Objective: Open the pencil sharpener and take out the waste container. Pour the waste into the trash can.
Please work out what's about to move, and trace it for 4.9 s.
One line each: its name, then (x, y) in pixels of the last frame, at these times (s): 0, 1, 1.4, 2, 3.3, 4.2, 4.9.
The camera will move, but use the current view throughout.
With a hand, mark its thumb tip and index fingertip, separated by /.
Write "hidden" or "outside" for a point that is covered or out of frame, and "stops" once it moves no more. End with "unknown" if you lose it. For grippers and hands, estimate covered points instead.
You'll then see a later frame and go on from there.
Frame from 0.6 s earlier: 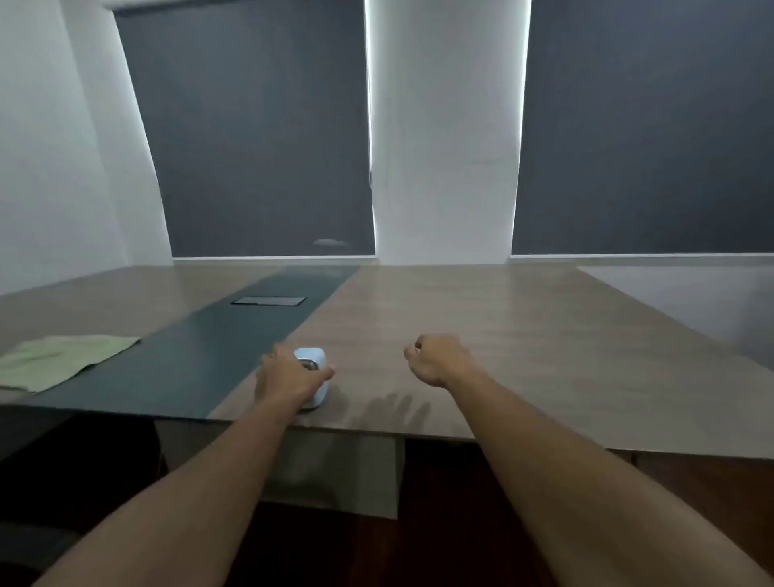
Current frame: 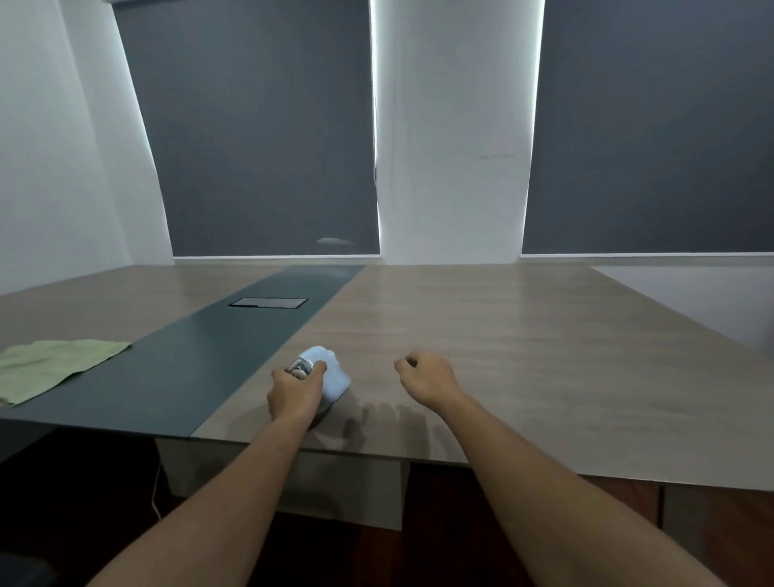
light blue pencil sharpener: (322, 376) (469, 368) (457, 374) (442, 385) hidden hidden hidden
translucent waste container: hidden (495, 372) (503, 389) (538, 396) outside outside outside
left hand: (320, 366)/(297, 376) (461, 353)/(448, 337) (454, 367)/(441, 345) (456, 393)/(429, 356) outside outside outside
right hand: (401, 359)/(404, 375) (487, 358)/(483, 374) (512, 380)/(516, 379) (543, 401)/(560, 385) outside outside outside

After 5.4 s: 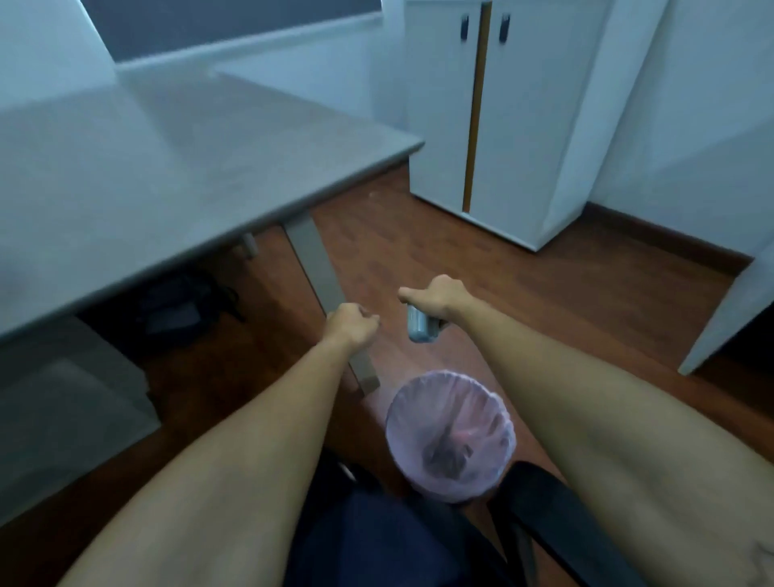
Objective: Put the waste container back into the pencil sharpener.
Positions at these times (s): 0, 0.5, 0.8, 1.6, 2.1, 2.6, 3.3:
translucent waste container: (422, 322) (260, 156) (76, 165) outside outside hidden hidden
left hand: (378, 315)/(367, 317) (152, 129)/(145, 128) outside outside outside outside outside
right hand: (395, 292)/(422, 309) (210, 95)/(260, 127) outside/(81, 136) outside outside outside outside

